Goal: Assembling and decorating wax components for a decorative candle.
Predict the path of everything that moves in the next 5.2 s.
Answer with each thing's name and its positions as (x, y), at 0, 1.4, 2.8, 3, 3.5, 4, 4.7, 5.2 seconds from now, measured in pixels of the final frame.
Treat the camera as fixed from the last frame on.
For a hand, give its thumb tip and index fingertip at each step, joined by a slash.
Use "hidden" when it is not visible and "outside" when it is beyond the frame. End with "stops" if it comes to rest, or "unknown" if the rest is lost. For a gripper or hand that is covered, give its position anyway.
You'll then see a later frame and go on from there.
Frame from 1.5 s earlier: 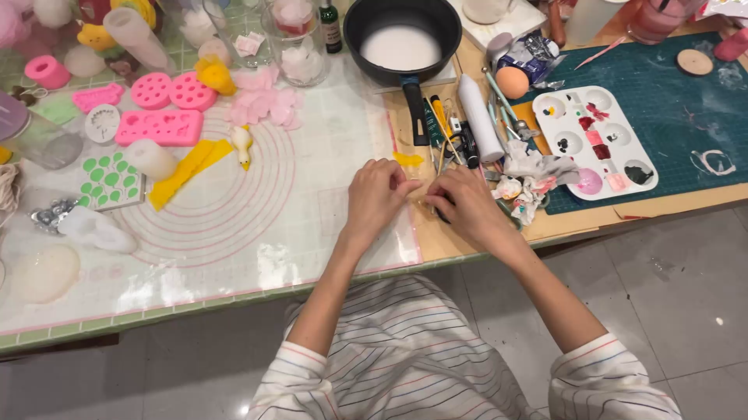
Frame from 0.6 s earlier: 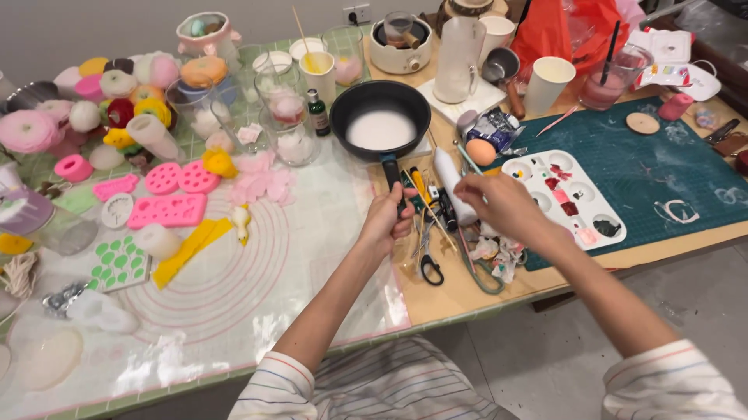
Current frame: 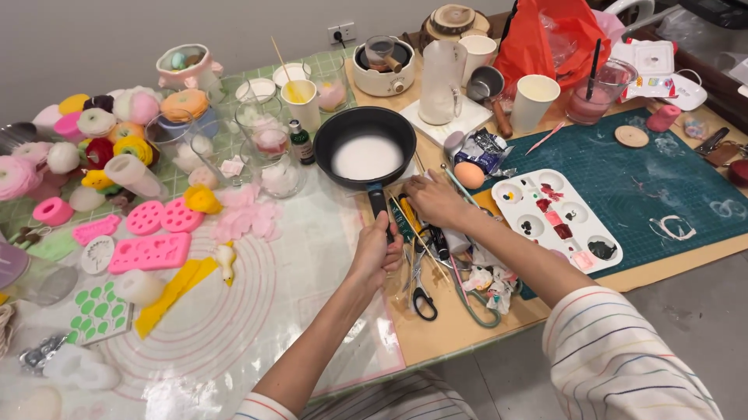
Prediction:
black saucepan with white wax: (365, 148) (310, 9) outside (362, 12) (364, 21) (221, 63) stops
small glass cup with wooden handle: (380, 52) (380, 52) (367, 102) (366, 125) (363, 125) (262, 157) stops
left hand: (382, 211)/(391, 232) (279, 76)/(286, 110) (365, 55)/(367, 78) (371, 71)/(372, 92) (378, 75)/(380, 96) (363, 81)/(368, 107) (190, 167)/(198, 168) (175, 246)/(185, 247)
right hand: (408, 200)/(408, 193) (409, 95)/(405, 104) (400, 132)/(394, 145) (399, 160)/(395, 174) (402, 177)/(401, 194) (406, 113)/(410, 103) (409, 104)/(417, 108) (404, 116)/(407, 108)

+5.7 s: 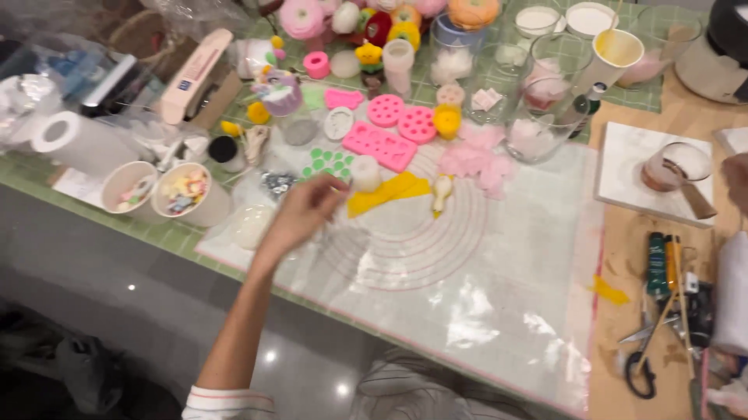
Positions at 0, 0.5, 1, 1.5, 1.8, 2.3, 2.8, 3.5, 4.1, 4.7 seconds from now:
left hand: (338, 193)/(342, 189) (247, 99)/(250, 95) (258, 140)/(260, 130) (274, 135)/(275, 124) (278, 133)/(277, 122) (271, 132)/(275, 124) (262, 117)/(263, 102) (271, 128)/(274, 115) (275, 132)/(279, 137) (252, 47)/(240, 26)
right hand: (718, 182)/(710, 175) (380, 266)/(386, 257) (362, 333)/(369, 324) (358, 336)/(365, 327) (354, 335)/(361, 325) (352, 337)/(360, 329) (353, 336)/(362, 329) (353, 331)/(362, 326) (355, 327)/(367, 324) (361, 345)/(373, 338)

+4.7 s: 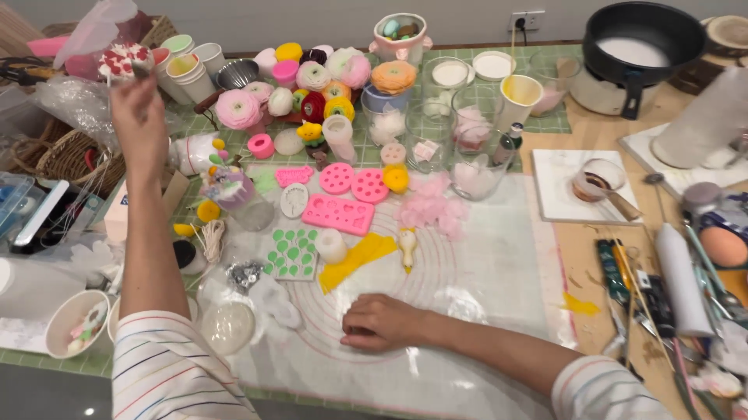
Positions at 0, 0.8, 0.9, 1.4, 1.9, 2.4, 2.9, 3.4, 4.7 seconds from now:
dark wax flower center with wick: (139, 70) (539, 258) (536, 253) (558, 209) (570, 213) (555, 219) (554, 222) (566, 231) (553, 228)
clear glass of pale green wax petals: (442, 91) (442, 91) (442, 91) (442, 91) (442, 91) (441, 55) (506, 52) (518, 260) (525, 269)
left hand: (158, 100)/(141, 83) (523, 307)/(532, 281) (514, 297)/(522, 272) (440, 78)/(442, 70) (421, 65)/(434, 58) (432, 51)/(435, 50) (468, 47)/(479, 42) (491, 274)/(503, 275) (505, 251)/(506, 252)
right hand: (346, 345)/(355, 335) (535, 251)/(518, 244) (560, 237)/(545, 235) (583, 194)/(574, 195) (588, 200)/(580, 200) (572, 203)/(564, 205) (569, 207)/(559, 207) (582, 218)/(559, 210) (570, 216)/(554, 210)

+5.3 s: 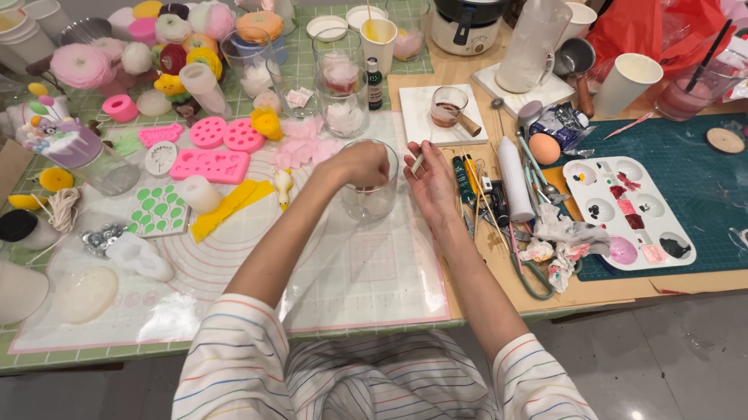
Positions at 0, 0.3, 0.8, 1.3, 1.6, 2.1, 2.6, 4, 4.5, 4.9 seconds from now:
dark wax flower center with wick: (418, 161) (426, 163) (436, 143) (425, 149) (422, 151) (418, 157) (422, 151) (485, 111) (484, 127) (488, 133)
pale green wax petal: hidden (378, 156) (388, 129) (387, 137) (386, 142) (374, 143) (383, 141) (314, 114) (322, 119) (330, 120)
left hand: (377, 177)/(378, 183) (379, 154)/(381, 159) (375, 130)/(377, 131) (382, 143)/(380, 143) (380, 146)/(377, 145) (366, 141)/(366, 140) (377, 148)/(372, 141) (315, 124)/(318, 109) (319, 124)/(324, 117) (328, 125)/(331, 114)
right hand: (427, 145)/(424, 144) (426, 145)/(427, 147) (405, 128)/(400, 126) (392, 144)/(390, 133) (390, 149)/(389, 136) (391, 150)/(384, 144) (393, 145)/(390, 144) (460, 111)/(484, 94) (468, 132)/(480, 125) (469, 136)/(481, 131)

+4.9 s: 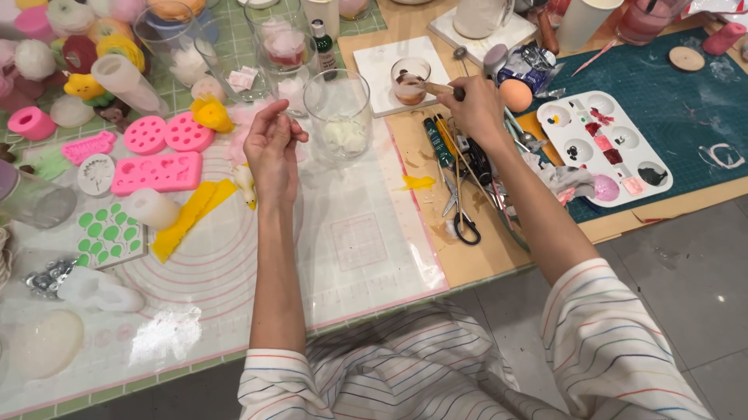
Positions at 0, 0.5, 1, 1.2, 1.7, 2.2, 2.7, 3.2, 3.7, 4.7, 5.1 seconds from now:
small glass cup with wooden handle: (410, 82) (409, 133) (416, 140) (414, 139) (419, 136) (416, 136) (416, 136) (412, 131) stops
dark wax flower center with wick: (458, 92) (468, 151) (471, 162) (470, 162) (473, 159) (471, 158) (478, 153) (451, 132) (480, 125) (459, 181) (413, 148)
pale green wax petal: (284, 110) (293, 113) (293, 112) (297, 109) (297, 114) (302, 117) (380, 132) (387, 129) (406, 121) (409, 129) (385, 128)
left hand: (284, 117)/(285, 103) (287, 116)/(288, 109) (289, 116)/(291, 108) (295, 116)/(297, 105) (294, 118)/(294, 111) (298, 118)/(300, 115) (376, 136)/(378, 134) (381, 133)/(383, 130) (404, 122)/(404, 119) (406, 126)/(405, 122) (380, 127)/(381, 128)
right hand: (438, 99)/(450, 91) (444, 148)/(455, 140) (448, 159)/(459, 151) (447, 161)/(458, 151) (452, 154)/(461, 147) (452, 152)/(460, 144) (453, 148)/(461, 142) (440, 148)/(454, 141) (465, 136)/(461, 125) (466, 184)/(452, 166) (422, 156)/(411, 142)

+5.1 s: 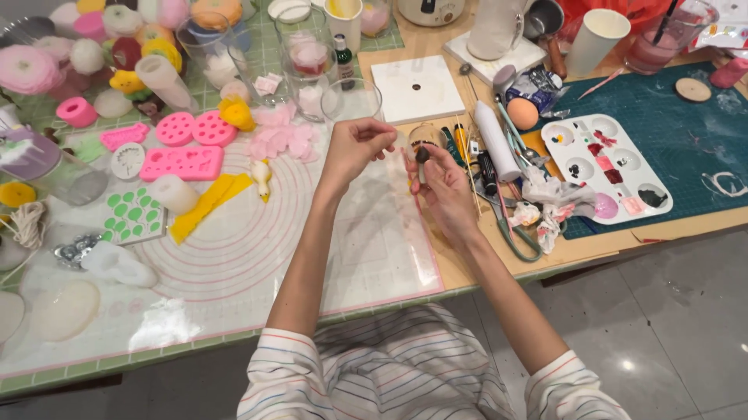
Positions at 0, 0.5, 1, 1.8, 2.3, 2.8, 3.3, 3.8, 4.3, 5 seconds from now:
dark wax flower center with wick: (422, 155) (407, 161) (408, 166) (407, 171) (407, 181) (415, 165) (413, 162) (414, 162) (412, 159) (408, 159)
pale green wax petal: (397, 135) (400, 146) (402, 159) (404, 166) (402, 177) (411, 162) (412, 161) (414, 161) (413, 158) (408, 159)
left hand: (393, 134)/(394, 135) (396, 145)/(397, 143) (394, 157)/(397, 155) (399, 170)/(407, 162) (396, 173)/(408, 172) (408, 169)/(414, 144) (408, 168)/(412, 152) (409, 168)/(412, 154) (407, 163)/(410, 155) (399, 158)/(405, 148)
right hand: (430, 163)/(420, 150) (410, 170)/(409, 147) (410, 177)/(406, 160) (412, 181)/(404, 171) (408, 189)/(401, 183) (417, 180)/(420, 162) (416, 176)/(420, 161) (417, 175)/(421, 164) (417, 174)/(422, 161) (411, 168)/(408, 153)

